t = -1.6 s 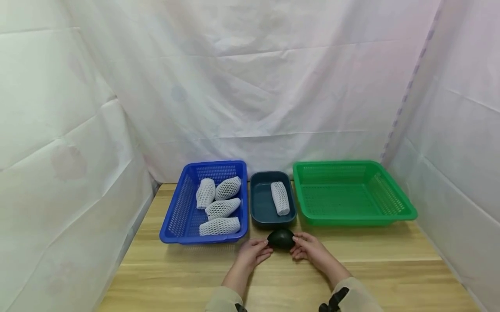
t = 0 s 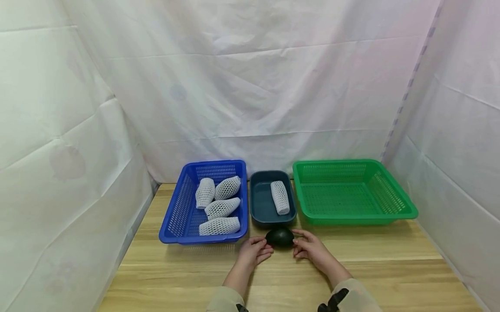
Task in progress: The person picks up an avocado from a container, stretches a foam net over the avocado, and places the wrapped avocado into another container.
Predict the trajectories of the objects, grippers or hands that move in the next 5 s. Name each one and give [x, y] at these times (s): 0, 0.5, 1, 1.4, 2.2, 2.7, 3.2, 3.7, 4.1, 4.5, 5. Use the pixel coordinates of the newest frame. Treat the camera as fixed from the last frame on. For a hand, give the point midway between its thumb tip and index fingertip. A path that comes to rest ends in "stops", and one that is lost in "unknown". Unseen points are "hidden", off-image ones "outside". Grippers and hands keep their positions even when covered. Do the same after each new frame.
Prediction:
white foam net sleeve: [280, 197] [280, 197] [280, 197] [280, 197] [280, 197] [280, 197] [280, 197] [280, 196] [280, 196] [281, 207] [273, 209]
left hand: [266, 242] [266, 241] [266, 240] [264, 240] [262, 244] [277, 236] [282, 217] [284, 215] [277, 207] [272, 205] [255, 216]

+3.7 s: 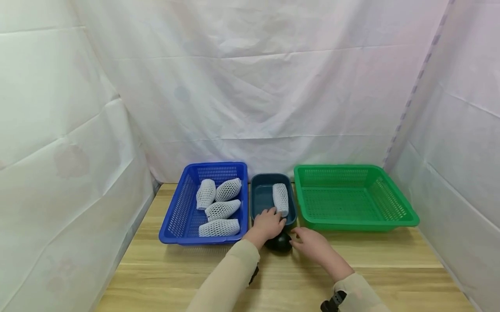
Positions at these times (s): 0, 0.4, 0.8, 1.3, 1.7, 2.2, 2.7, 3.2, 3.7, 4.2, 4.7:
dark green avocado: [279, 243] [279, 243] [279, 243] [279, 243] [279, 243] [279, 243] [279, 243] [279, 243] [276, 245] [279, 234] [288, 223]
white foam net sleeve: [280, 199] [281, 199] [281, 210] [273, 212] [270, 220] [265, 224] [258, 229] [253, 228] [251, 231] [246, 226] [243, 226]
left hand: [284, 218] [277, 210] [272, 208] [255, 218] [253, 227] [240, 221] [239, 219] [234, 221] [233, 224] [226, 222] [222, 220]
right hand: [292, 240] [292, 238] [291, 237] [294, 233] [297, 225] [291, 233] [286, 237] [286, 237] [280, 243] [285, 231] [294, 220]

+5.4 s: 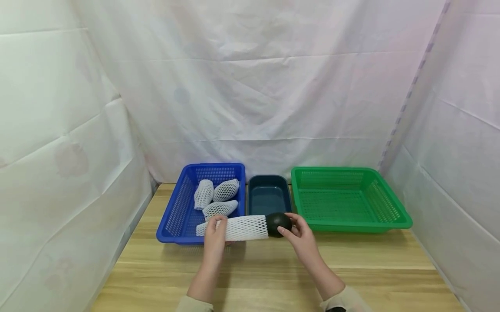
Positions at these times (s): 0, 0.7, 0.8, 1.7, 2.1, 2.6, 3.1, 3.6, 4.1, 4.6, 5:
dark green avocado: [277, 224] [274, 226] [275, 226] [271, 225] [263, 225] [261, 224] [259, 225] [259, 224] [260, 223] [260, 222] [256, 220]
white foam net sleeve: [245, 228] [250, 227] [251, 227] [245, 221] [241, 215] [245, 216] [249, 219] [252, 216] stops
left hand: [225, 220] [232, 219] [233, 220] [255, 218] [250, 214] [254, 217] [258, 221] [257, 220] [264, 221] [262, 222] [256, 221]
right hand: [282, 221] [278, 222] [278, 222] [276, 223] [270, 229] [269, 230] [269, 230] [267, 228] [269, 230] [270, 230] [274, 226]

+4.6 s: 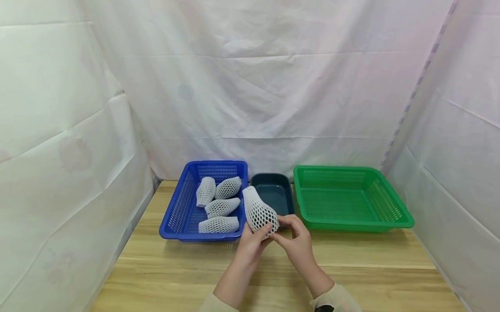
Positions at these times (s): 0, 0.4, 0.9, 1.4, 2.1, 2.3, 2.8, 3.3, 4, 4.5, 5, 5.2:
dark green avocado: [264, 220] [260, 218] [266, 214] [267, 217] [265, 215] [265, 215] [265, 213] [266, 213] [263, 217] [256, 221] [227, 225] [214, 221]
white foam net sleeve: [259, 212] [257, 210] [266, 208] [266, 211] [265, 211] [264, 211] [265, 211] [266, 211] [263, 214] [256, 218] [227, 223] [214, 219]
left hand: [265, 220] [260, 219] [255, 213] [256, 216] [254, 214] [254, 214] [254, 215] [255, 217] [258, 220] [250, 219] [224, 222] [210, 219]
right hand: [274, 228] [278, 224] [280, 219] [281, 217] [278, 218] [277, 219] [278, 219] [279, 221] [277, 222] [269, 224] [239, 233] [234, 240]

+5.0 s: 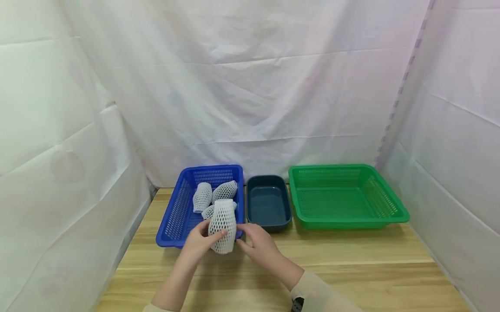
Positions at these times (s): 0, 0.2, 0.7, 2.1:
dark green avocado: [223, 229] [210, 225] [187, 217] [195, 220]
white foam net sleeve: [223, 226] [210, 223] [187, 214] [195, 220]
left hand: [220, 226] [206, 224] [183, 214] [191, 233]

